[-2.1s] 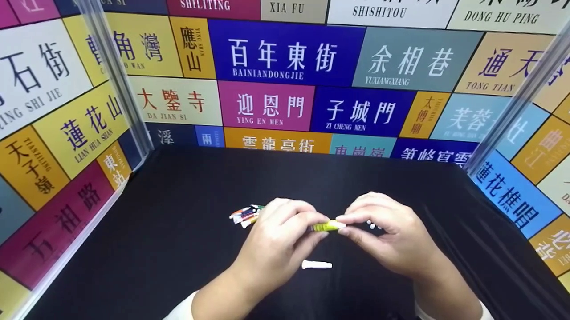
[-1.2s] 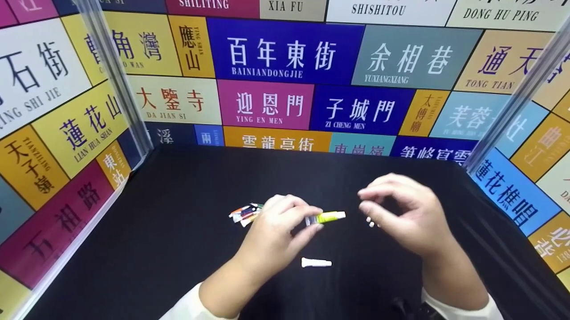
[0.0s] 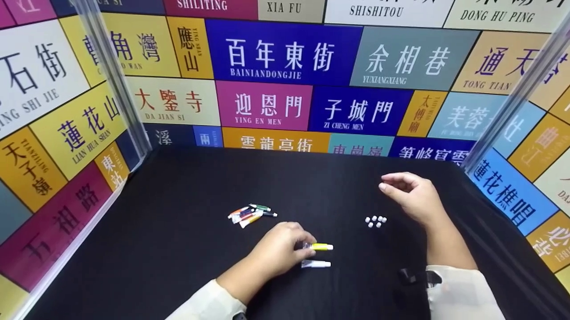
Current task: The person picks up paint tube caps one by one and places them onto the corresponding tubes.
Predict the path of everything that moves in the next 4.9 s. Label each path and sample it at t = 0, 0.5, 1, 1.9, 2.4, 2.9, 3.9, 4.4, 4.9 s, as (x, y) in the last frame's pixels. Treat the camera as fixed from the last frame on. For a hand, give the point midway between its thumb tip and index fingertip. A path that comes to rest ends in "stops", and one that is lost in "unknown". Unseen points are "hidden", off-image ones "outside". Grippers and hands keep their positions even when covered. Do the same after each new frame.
small white tube cap: (384, 220) (384, 220) (384, 220) (384, 220) (384, 219) (386, 216) (394, 209) (394, 208) (403, 203)
left hand: (320, 243) (317, 246) (314, 249) (316, 253) (316, 250) (306, 241) (267, 215) (260, 217) (259, 219)
right hand: (386, 179) (387, 197) (386, 215) (383, 217) (385, 216) (388, 211) (397, 203) (397, 202) (406, 197)

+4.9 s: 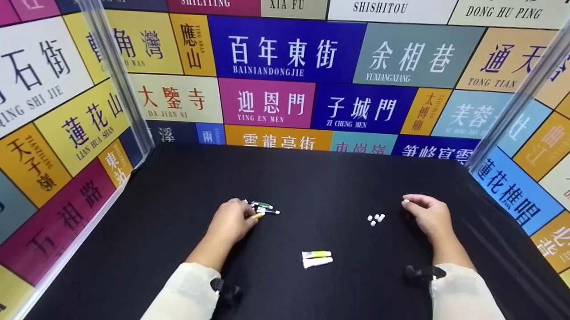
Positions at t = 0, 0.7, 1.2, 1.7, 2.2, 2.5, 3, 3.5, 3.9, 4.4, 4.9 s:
ochre yellow paint tube: (256, 216) (253, 211) (252, 205) (247, 197) (250, 193) (252, 190) (255, 187) (260, 183) (271, 183) (282, 184) (293, 189)
small white tube cap: (406, 202) (408, 201) (410, 198) (415, 190) (415, 177) (415, 173) (412, 168) (409, 166) (408, 167) (405, 172) (394, 184)
left hand: (261, 216) (259, 209) (257, 202) (254, 194) (256, 190) (259, 188) (262, 183) (267, 180) (276, 179) (288, 181) (298, 186)
right hand: (409, 195) (411, 194) (412, 192) (417, 184) (418, 170) (418, 166) (414, 161) (412, 160) (412, 162) (408, 169) (398, 180)

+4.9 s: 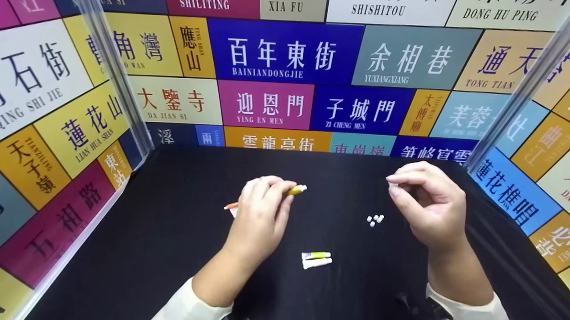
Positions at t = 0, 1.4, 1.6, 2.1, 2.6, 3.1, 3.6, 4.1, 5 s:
ochre yellow paint tube: (293, 190) (323, 215) stops
small white tube cap: (393, 184) (352, 213) (348, 215) (341, 218) (342, 219) (344, 220) (339, 216) stops
left hand: (298, 187) (327, 212) (328, 213) stops
right hand: (397, 180) (356, 211) (352, 213) (346, 217) (346, 218) (351, 212) (346, 218) (344, 215) (342, 214)

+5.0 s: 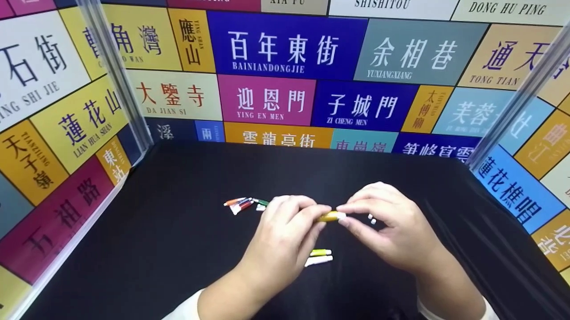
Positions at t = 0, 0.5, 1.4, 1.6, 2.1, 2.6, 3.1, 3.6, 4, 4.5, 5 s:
ochre yellow paint tube: (327, 217) (326, 218) (316, 220) (316, 225) (312, 235) (314, 241) (314, 246) stops
small white tube cap: (341, 215) (339, 214) (329, 216) (329, 222) (324, 232) (324, 239) (324, 245) stops
left hand: (333, 214) (332, 215) (317, 218) (318, 223) (314, 232) (312, 239) (312, 243) (315, 244) (315, 243) (307, 234) (289, 211)
right hand: (344, 212) (343, 212) (367, 180) (372, 180) (380, 195) (383, 203) (381, 213) (384, 213) (385, 211) (386, 210) (389, 206)

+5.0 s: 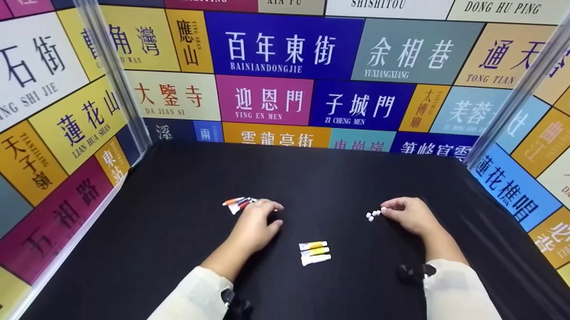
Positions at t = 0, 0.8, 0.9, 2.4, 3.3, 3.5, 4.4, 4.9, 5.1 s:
black paint tube: (265, 211) (265, 215) (265, 215) (263, 200) (277, 193) (281, 193) (302, 198) (307, 200) (315, 208)
small white tube cap: (383, 210) (384, 208) (385, 208) (391, 187) (379, 177) (376, 176) (363, 187) (361, 198) (360, 206)
left hand: (287, 211) (273, 210) (272, 212) (268, 198) (285, 189) (288, 189) (308, 195) (313, 197) (320, 204)
right hand: (386, 205) (387, 203) (388, 202) (395, 182) (382, 172) (380, 171) (367, 186) (366, 197) (365, 203)

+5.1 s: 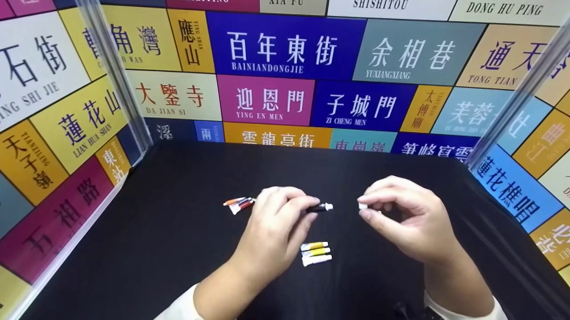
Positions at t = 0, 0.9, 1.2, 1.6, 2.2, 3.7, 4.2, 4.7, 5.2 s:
black paint tube: (317, 208) (330, 224) (330, 225) (331, 226) (328, 223) (330, 225) (328, 222) (327, 221) (324, 213)
small white tube cap: (362, 206) (353, 224) (348, 225) (347, 225) (345, 222) (345, 223) (342, 221) (341, 219) (340, 208)
left hand: (322, 204) (334, 218) (335, 219) (336, 220) (333, 218) (334, 220) (332, 217) (331, 217) (326, 209)
right hand: (367, 204) (356, 220) (352, 221) (350, 223) (356, 217) (349, 221) (349, 217) (346, 216) (345, 205)

